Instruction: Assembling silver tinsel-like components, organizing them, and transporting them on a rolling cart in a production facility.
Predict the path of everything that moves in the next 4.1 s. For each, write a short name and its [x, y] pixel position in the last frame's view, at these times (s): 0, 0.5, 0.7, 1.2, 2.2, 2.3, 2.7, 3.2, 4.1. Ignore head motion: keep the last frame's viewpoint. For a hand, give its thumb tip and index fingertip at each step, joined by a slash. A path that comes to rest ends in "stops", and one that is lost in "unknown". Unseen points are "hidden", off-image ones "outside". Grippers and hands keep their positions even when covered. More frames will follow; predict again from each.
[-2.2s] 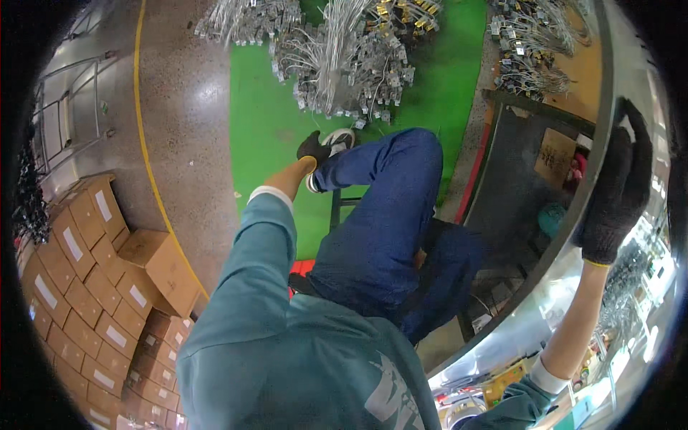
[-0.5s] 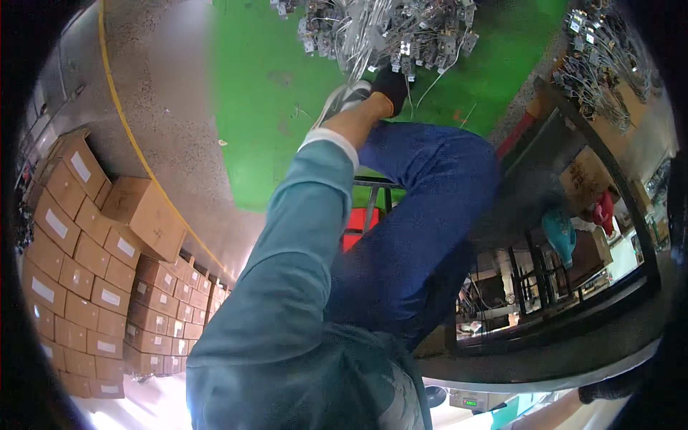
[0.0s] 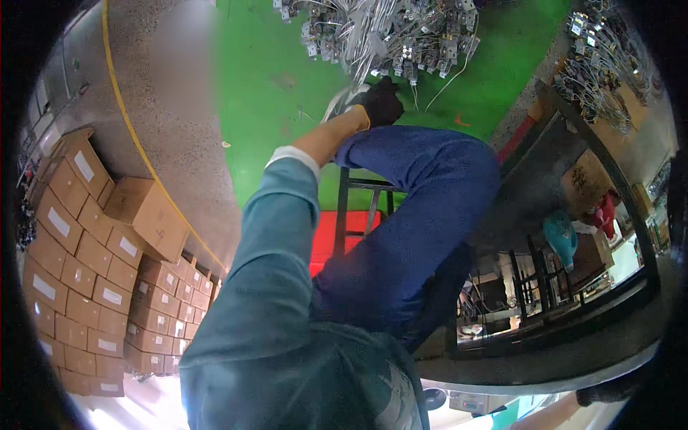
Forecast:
pair of silver thermostats with thin capillary wires: hidden hidden hidden [332, 202] [144, 351] [172, 396] outside outside outside
left hand: [395, 106]/[390, 106] [317, 170]/[317, 166] [292, 187]/[288, 188] [317, 220]/[310, 208] [171, 364]/[167, 341] [171, 396]/[179, 381] outside outside outside

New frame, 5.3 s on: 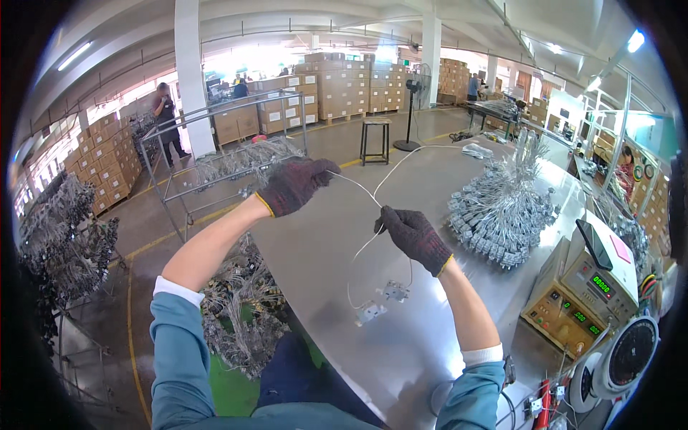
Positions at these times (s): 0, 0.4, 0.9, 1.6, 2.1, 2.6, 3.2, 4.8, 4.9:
pair of silver thermostats with thin capillary wires: [383, 301] [395, 289] [396, 289] [378, 301] [380, 288] [375, 291] [377, 290] [394, 303] [393, 303]
left hand: [323, 179]/[335, 171] [349, 194]/[349, 175] [406, 274]/[398, 244] [402, 269]/[404, 279] [395, 253]/[401, 267] [390, 254]/[395, 269] [388, 262]/[393, 278] [401, 319]/[406, 286] [402, 318]/[407, 285]
right hand: [386, 215]/[381, 233] [400, 200]/[395, 220] [405, 208]/[399, 223] [402, 248]/[412, 245] [380, 304]/[390, 282] [368, 306]/[386, 290] [397, 316]/[405, 303] [402, 287]/[400, 270] [399, 286]/[397, 269]

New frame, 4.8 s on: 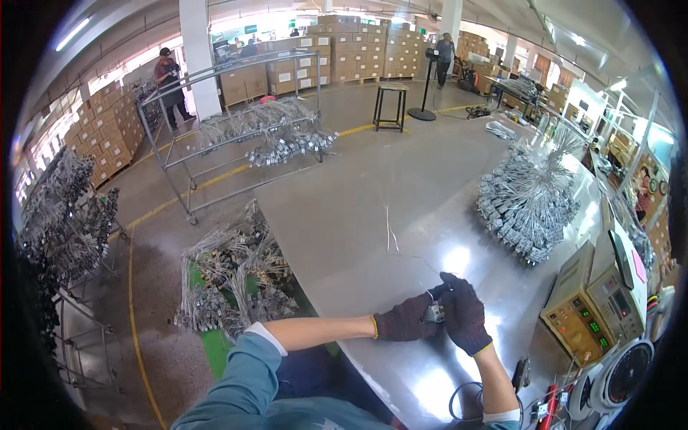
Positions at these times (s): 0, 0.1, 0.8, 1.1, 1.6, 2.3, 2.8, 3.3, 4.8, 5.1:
pair of silver thermostats with thin capillary wires: [434, 312] [433, 311] [430, 295] [426, 294] [424, 297] [439, 305] [441, 300] [441, 292] stops
black test probe with cable: [521, 372] [521, 372] [521, 372] [521, 372] [521, 372] [521, 372] [520, 361] [487, 322] [468, 310] [470, 310]
left hand: [438, 329]/[446, 289] [440, 328]/[446, 288] [439, 317]/[445, 283] [437, 317]/[443, 298] [434, 319]/[436, 303] [435, 316]/[436, 297] [436, 311]/[439, 293] [443, 299]/[444, 286] stops
right hand: [448, 296]/[447, 275] [444, 295]/[443, 274] [429, 300]/[437, 272] [421, 304]/[432, 274] [418, 306]/[427, 278] [512, 363]/[527, 351] [515, 358]/[525, 351] [483, 312]/[484, 303] [462, 296]/[463, 286] [461, 297]/[462, 288]

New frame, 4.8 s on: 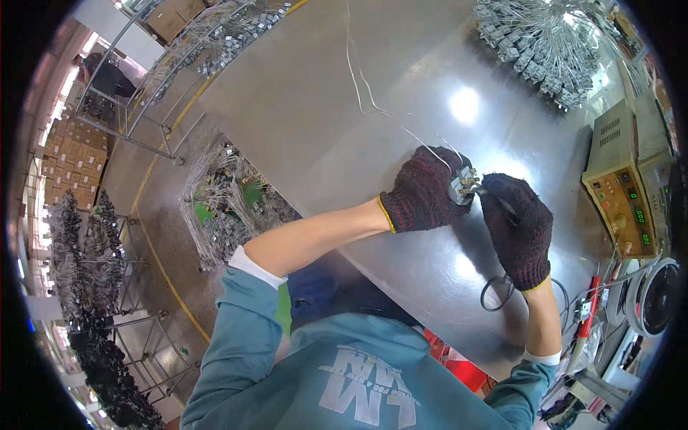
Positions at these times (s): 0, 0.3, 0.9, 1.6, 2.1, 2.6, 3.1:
pair of silver thermostats with thin capillary wires: [464, 185] [463, 184] [465, 184] [492, 258] [523, 223] [583, 135] hidden
black test probe with cable: [501, 204] [504, 205] [495, 212] [553, 204] stops
left hand: [468, 202]/[464, 175] [466, 201]/[464, 170] [469, 197]/[467, 168] [489, 276]/[488, 224] [479, 262]/[495, 191] [486, 242]/[499, 189] [490, 226]/[502, 187]
right hand: [490, 199]/[490, 182] [490, 201]/[490, 185] [486, 212]/[484, 192] [471, 275]/[498, 212] [509, 234]/[527, 199] [576, 132]/[590, 127] [546, 85]/[567, 91]

